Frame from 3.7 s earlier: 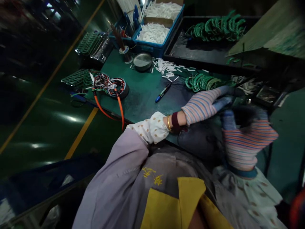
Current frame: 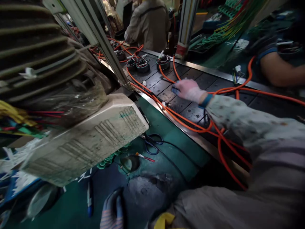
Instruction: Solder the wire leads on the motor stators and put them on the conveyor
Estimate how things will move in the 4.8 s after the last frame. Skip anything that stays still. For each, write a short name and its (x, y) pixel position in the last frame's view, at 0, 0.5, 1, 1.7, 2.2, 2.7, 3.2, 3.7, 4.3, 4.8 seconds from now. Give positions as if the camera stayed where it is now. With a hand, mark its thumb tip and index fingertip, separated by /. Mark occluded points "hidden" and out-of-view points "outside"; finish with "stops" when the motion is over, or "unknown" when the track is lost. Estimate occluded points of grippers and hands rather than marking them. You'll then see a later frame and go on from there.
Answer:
motor stator with orange cable: (143, 66) (143, 66) (178, 94) (217, 122) (216, 124) outside outside outside outside outside
right hand: (174, 91)/(176, 92) (138, 74)/(141, 70) (174, 97)/(177, 98) (210, 111)/(211, 112) (200, 113)/(199, 113) (164, 185)/(158, 194) (153, 158)/(149, 153) (171, 190)/(174, 185) (150, 197)/(145, 186) (124, 205)/(140, 194)

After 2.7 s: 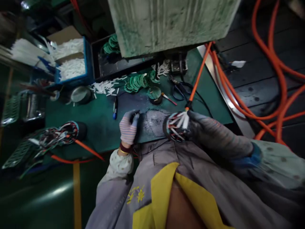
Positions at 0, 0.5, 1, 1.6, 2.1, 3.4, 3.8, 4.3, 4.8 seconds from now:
motor stator with orange cable: (177, 126) (163, 128) (166, 128) (163, 125) (164, 122) (170, 122) stops
left hand: (137, 114)/(138, 112) (161, 117)/(157, 113) (164, 123)/(161, 112) (161, 111)/(160, 112) (153, 96)/(152, 95) (164, 96)/(157, 98) (166, 95)/(158, 97) (170, 99)/(158, 101) (177, 110)/(167, 111)
right hand: (186, 111)/(173, 119) (175, 98)/(171, 95) (183, 122)/(185, 122) (166, 117)/(160, 113) (156, 103)/(163, 109) (162, 103)/(167, 110) (163, 102)/(165, 106) (167, 106)/(166, 112) (171, 119)/(165, 115)

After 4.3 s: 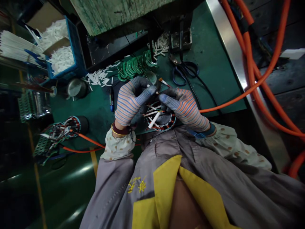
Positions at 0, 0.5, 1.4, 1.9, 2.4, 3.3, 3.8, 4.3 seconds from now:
motor stator with orange cable: (161, 116) (162, 117) (153, 110) (153, 110) (152, 109) (151, 110) (154, 109) (155, 109)
black corded soldering iron: (181, 35) (181, 35) (181, 35) (181, 35) (196, 65) (170, 105) (172, 97) (177, 113)
left hand: (162, 88)/(152, 90) (174, 99)/(164, 100) (154, 97)/(152, 92) (154, 97)/(153, 91) (156, 98)/(152, 96) (155, 97)/(152, 102) (156, 88)/(150, 87) (151, 90)/(146, 91)
right hand: (156, 97)/(161, 102) (167, 110)/(162, 105) (150, 90)/(154, 88) (166, 70)/(165, 72) (168, 63)/(164, 65) (158, 101)/(155, 93) (157, 94)/(157, 85) (169, 117)/(165, 109)

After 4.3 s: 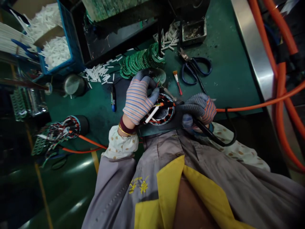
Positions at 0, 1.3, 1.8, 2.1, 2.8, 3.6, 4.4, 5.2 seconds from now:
black corded soldering iron: (187, 114) (184, 111) (183, 111) (173, 94) (186, 107) (175, 94) (184, 107) (173, 92)
left hand: (157, 88)/(152, 89) (158, 86)/(152, 87) (159, 86)/(151, 87) (159, 86)/(151, 87) (155, 84)/(151, 85) (153, 86)/(151, 85) (153, 85)/(150, 84) (153, 81)/(150, 82)
right hand: (179, 120)/(172, 110) (177, 121)/(169, 109) (172, 117)/(169, 110) (165, 91)/(160, 82) (173, 107)/(167, 102) (166, 94)/(162, 84) (178, 107)/(171, 104) (162, 87)/(158, 76)

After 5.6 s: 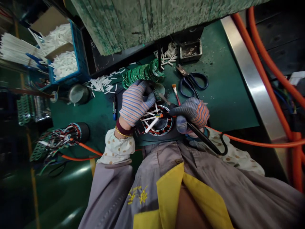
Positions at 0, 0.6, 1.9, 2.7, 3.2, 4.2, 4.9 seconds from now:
black corded soldering iron: (180, 114) (183, 114) (183, 115) hidden hidden (196, 48) (196, 48)
dark-handled scissors: (190, 81) (190, 81) (190, 81) (190, 81) (190, 81) (186, 104) (186, 90)
black and blue marker pen: (115, 107) (115, 107) (115, 107) (115, 107) (115, 107) (115, 107) (121, 117)
left hand: (151, 95)/(149, 93) (151, 94)/(150, 94) (147, 97)/(148, 93) (150, 95)/(150, 94) (151, 93)/(150, 93) (153, 100)/(152, 101) (128, 97)/(129, 94)

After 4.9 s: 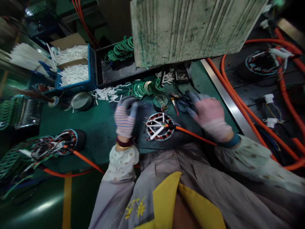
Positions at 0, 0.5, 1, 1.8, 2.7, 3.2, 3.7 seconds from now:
motor stator with orange cable: (160, 127) (158, 127) (202, 109) (286, 74) hidden hidden hidden
dark-handled scissors: (184, 102) (185, 95) stops
black and blue marker pen: (125, 122) (131, 130) (130, 117) stops
left hand: (135, 104)/(135, 102) (132, 130)/(134, 126) (110, 99)/(106, 96) (104, 100)/(100, 97) (118, 96)/(118, 93) (124, 99)/(127, 95) (140, 94)/(147, 90)
right hand: (186, 111)/(183, 100) (167, 138)/(159, 139) unknown

